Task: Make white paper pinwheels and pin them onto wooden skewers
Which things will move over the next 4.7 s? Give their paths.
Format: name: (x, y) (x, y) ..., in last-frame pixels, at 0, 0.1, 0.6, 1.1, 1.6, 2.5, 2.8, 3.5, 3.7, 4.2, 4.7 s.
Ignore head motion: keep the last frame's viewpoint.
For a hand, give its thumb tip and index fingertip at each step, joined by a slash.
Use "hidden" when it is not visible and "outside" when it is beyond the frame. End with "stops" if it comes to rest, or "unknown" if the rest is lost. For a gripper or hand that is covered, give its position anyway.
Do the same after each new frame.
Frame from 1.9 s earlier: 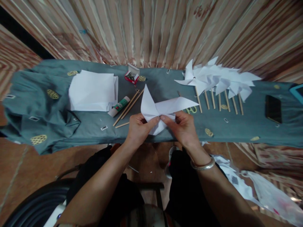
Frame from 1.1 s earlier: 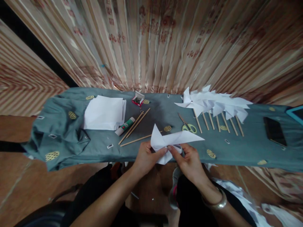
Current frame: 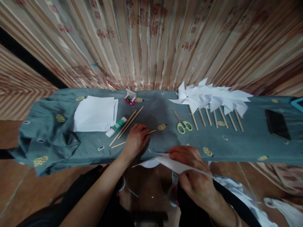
white paper pinwheel: (160, 161) (161, 160) (156, 162) (152, 161) (154, 160) (155, 160) (157, 160) (158, 152) (159, 147) (157, 149) (149, 153)
wooden skewer: (134, 139) (134, 138) (145, 155) (142, 158) (145, 157) (146, 157) (144, 156) (139, 159) (144, 160) (142, 190) (140, 192)
left hand: (148, 134)/(150, 131) (149, 133)/(152, 133) (158, 149)/(160, 146) (155, 154)/(159, 151) (158, 152)/(161, 151) (157, 153)/(162, 151) (157, 156)/(162, 151) (153, 152)/(158, 152) (154, 154)/(154, 159) (157, 163)/(156, 163) (152, 166)/(149, 166)
right hand: (179, 164)/(171, 159) (178, 164)/(170, 159) (172, 166)/(169, 157) (168, 163)/(163, 152) (171, 163)/(166, 152) (170, 162)/(168, 153) (172, 158)/(166, 151) (167, 148)/(162, 143) (164, 146)/(161, 139) (160, 148)/(158, 146) (153, 150)/(150, 150)

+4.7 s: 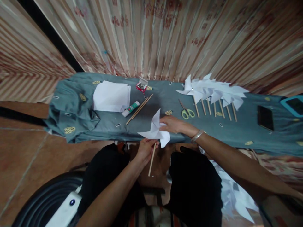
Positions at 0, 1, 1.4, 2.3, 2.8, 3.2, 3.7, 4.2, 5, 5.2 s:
right hand: (161, 129)/(158, 130) (160, 128)/(159, 130) (161, 128)/(160, 129) (159, 123)/(156, 118) (140, 124)/(139, 115) (140, 124)/(138, 116) (138, 125)/(138, 116) stops

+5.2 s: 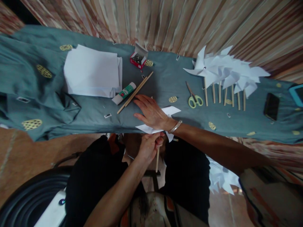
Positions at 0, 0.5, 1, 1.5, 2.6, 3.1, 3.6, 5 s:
white paper pinwheel: (160, 124) (160, 125) (161, 125) (166, 122) (176, 58) (178, 60) (184, 66) (178, 44)
wooden skewer: (159, 148) (158, 149) (157, 149) (159, 148) (171, 101) (171, 96) (172, 99) (170, 91)
left hand: (164, 132)/(164, 135) (164, 133)/(163, 135) (164, 132)/(162, 135) (167, 132)/(166, 134) (179, 89)/(172, 87) (178, 99)/(172, 94) (178, 103)/(173, 98) (175, 101)/(169, 94)
right hand: (133, 115)/(133, 102) (133, 114)/(132, 102) (141, 108)/(136, 96) (167, 92)/(152, 84) (165, 118)/(160, 125) (188, 97)/(181, 99) (197, 89)/(195, 85) (164, 109)/(164, 116)

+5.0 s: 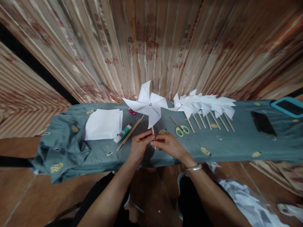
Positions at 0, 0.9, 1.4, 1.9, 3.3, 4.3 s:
white paper pinwheel: (150, 104) (163, 110) (159, 108) (158, 108) (162, 111) (158, 109)
wooden skewer: (153, 129) (159, 134) (157, 130) (157, 130) (159, 133) (157, 131)
left hand: (156, 136)/(154, 131) (162, 141)/(159, 136) (160, 138)/(157, 134) (161, 138)/(157, 134) (161, 142)/(158, 137) (160, 139)/(157, 134)
right hand: (150, 143)/(153, 148) (179, 119)/(181, 114) (167, 126)/(168, 120) (165, 126)/(165, 123) (177, 120)/(177, 116) (165, 126)/(167, 122)

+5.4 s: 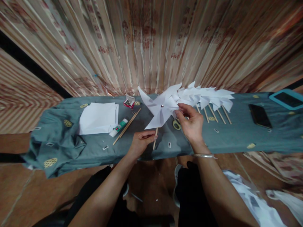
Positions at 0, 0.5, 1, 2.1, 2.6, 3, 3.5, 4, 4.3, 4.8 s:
white paper pinwheel: (162, 106) (158, 104) (157, 103) (160, 100) (160, 99) (160, 100) (158, 100) (164, 103) (167, 105) (164, 104)
wooden skewer: (157, 129) (155, 127) (154, 126) (159, 124) (158, 124) (158, 123) (157, 124) (161, 127) (162, 128) (159, 127)
left hand: (159, 137)/(157, 133) (157, 135)/(154, 130) (157, 135)/(154, 130) (164, 132)/(159, 127) (163, 132)/(158, 127) (162, 132)/(158, 127) (161, 132)/(158, 128) (164, 135)/(161, 131) (166, 137)/(162, 132) (164, 135)/(160, 131)
right hand: (176, 111)/(176, 106) (172, 113)/(173, 108) (169, 115)/(170, 110) (160, 117)/(162, 120) (161, 114)/(160, 115) (167, 111)/(163, 118) (162, 116)/(161, 120) (187, 108)/(187, 101) (184, 110)/(184, 104) (181, 110)/(180, 106)

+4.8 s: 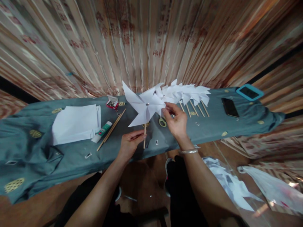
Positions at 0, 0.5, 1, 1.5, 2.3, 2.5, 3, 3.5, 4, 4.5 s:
right hand: (164, 109)/(163, 105) (166, 111)/(164, 108) (170, 109)/(165, 107) (170, 111)/(171, 106) (161, 114)/(162, 110) (159, 114)/(161, 111) (154, 116)/(155, 113) (149, 119)/(151, 115) (144, 121)/(147, 120) (166, 110)/(167, 105)

